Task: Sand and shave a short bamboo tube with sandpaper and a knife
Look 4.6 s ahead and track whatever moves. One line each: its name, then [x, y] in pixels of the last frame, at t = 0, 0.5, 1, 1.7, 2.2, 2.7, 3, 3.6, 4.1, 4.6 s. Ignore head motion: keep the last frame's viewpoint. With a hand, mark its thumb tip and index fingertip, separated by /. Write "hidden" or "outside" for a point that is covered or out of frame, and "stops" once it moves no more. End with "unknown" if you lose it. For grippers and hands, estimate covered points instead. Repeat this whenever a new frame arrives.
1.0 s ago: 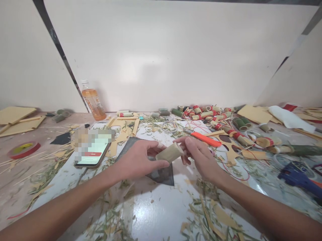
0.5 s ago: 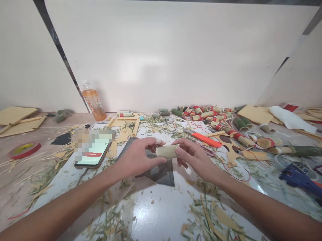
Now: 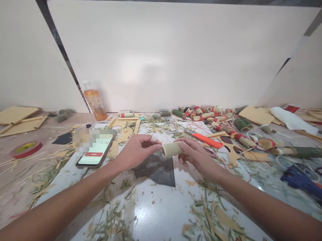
short pale bamboo tube: [173, 149] [168, 153] [163, 152] [165, 153] [195, 151] [170, 155] [172, 158] [172, 157] [173, 160] [171, 158]
left hand: [162, 145]/[160, 148] [159, 179]/[160, 151] [159, 181]/[159, 153] [158, 181]/[158, 152] [157, 173]/[155, 147] [156, 171]/[154, 152] unknown
right hand: [180, 142]/[175, 145] [173, 156]/[171, 150] [165, 160]/[159, 145] [163, 161]/[159, 147] [193, 155]/[200, 151] [167, 159]/[162, 161] [169, 162]/[164, 155] [171, 164]/[165, 160] [171, 166]/[164, 160] [169, 165]/[163, 151]

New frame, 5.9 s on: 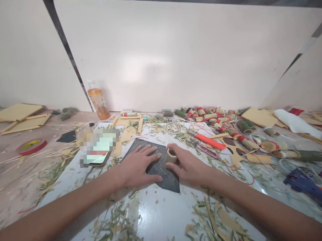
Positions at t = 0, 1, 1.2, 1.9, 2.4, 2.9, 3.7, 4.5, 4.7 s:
short pale bamboo tube: [171, 157] [169, 158] [180, 142] [175, 157] [173, 157] [174, 158] [177, 158] [176, 162] [176, 163]
right hand: [170, 162]/[167, 152] [169, 162]/[166, 153] [176, 145]/[179, 140] [175, 155]/[175, 152] [175, 154]/[167, 152] [177, 164]/[167, 155] [174, 165]/[171, 161] [178, 151]/[169, 153] [176, 156]/[167, 155]

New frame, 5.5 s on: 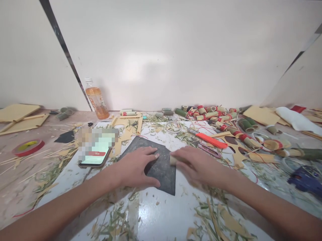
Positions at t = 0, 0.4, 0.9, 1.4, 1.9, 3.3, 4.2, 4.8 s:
short pale bamboo tube: [177, 160] [178, 161] [176, 164] [171, 159] [172, 154] [173, 157] [171, 152] [170, 158]
left hand: [160, 187]/[158, 156] [169, 161]/[167, 160] [168, 163]/[165, 166] [160, 182]/[160, 156] [161, 185]/[160, 157] [157, 176]/[157, 153] [157, 176]/[156, 153] [159, 174]/[159, 153]
right hand: [177, 161]/[172, 158] [179, 149]/[169, 151] [174, 162]/[166, 155] [176, 172]/[166, 160] [173, 170]/[169, 163] [177, 168]/[171, 158] [172, 165]/[171, 159] [173, 167]/[172, 162]

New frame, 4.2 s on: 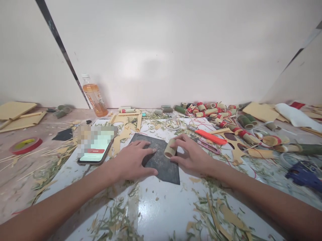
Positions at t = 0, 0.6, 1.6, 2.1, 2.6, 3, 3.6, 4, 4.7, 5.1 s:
short pale bamboo tube: [171, 149] [170, 155] [168, 162] [168, 161] [171, 158] [169, 157] [169, 158] [169, 154] [172, 160] [172, 154]
right hand: [171, 162]/[171, 156] [173, 164]/[172, 159] [175, 176]/[171, 167] [175, 176]/[168, 165] [174, 172]/[171, 161] [174, 169]/[170, 159] [171, 170]/[167, 157] [174, 166]/[168, 153] [173, 173]/[170, 165] [173, 165]/[167, 152]

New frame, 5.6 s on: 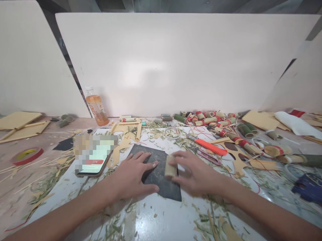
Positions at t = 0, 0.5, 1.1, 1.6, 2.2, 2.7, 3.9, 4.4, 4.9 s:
short pale bamboo tube: [171, 167] [169, 162] [166, 182] [169, 159] [171, 161] [170, 160] [164, 179] [168, 161] [167, 167]
right hand: [173, 181]/[169, 170] [173, 169]/[167, 157] [171, 189]/[164, 176] [171, 170]/[167, 158] [173, 168]/[167, 159] [173, 168]/[169, 156] [167, 190]/[161, 176] [170, 169]/[164, 158] [169, 185]/[161, 174]

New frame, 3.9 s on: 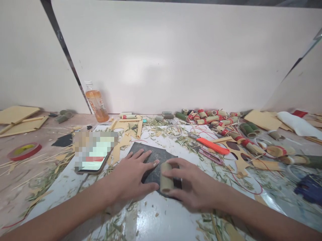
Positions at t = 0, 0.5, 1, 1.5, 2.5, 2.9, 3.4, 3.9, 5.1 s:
short pale bamboo tube: [167, 177] [170, 159] [170, 166] [169, 160] [169, 162] [169, 163] [168, 162] [170, 158] [168, 160]
right hand: [170, 189]/[163, 175] [172, 167]/[166, 156] [172, 184]/[163, 173] [172, 172]/[168, 159] [172, 173]/[167, 159] [172, 176]/[167, 160] [172, 174]/[165, 158] [171, 178]/[162, 163] [169, 175]/[165, 164]

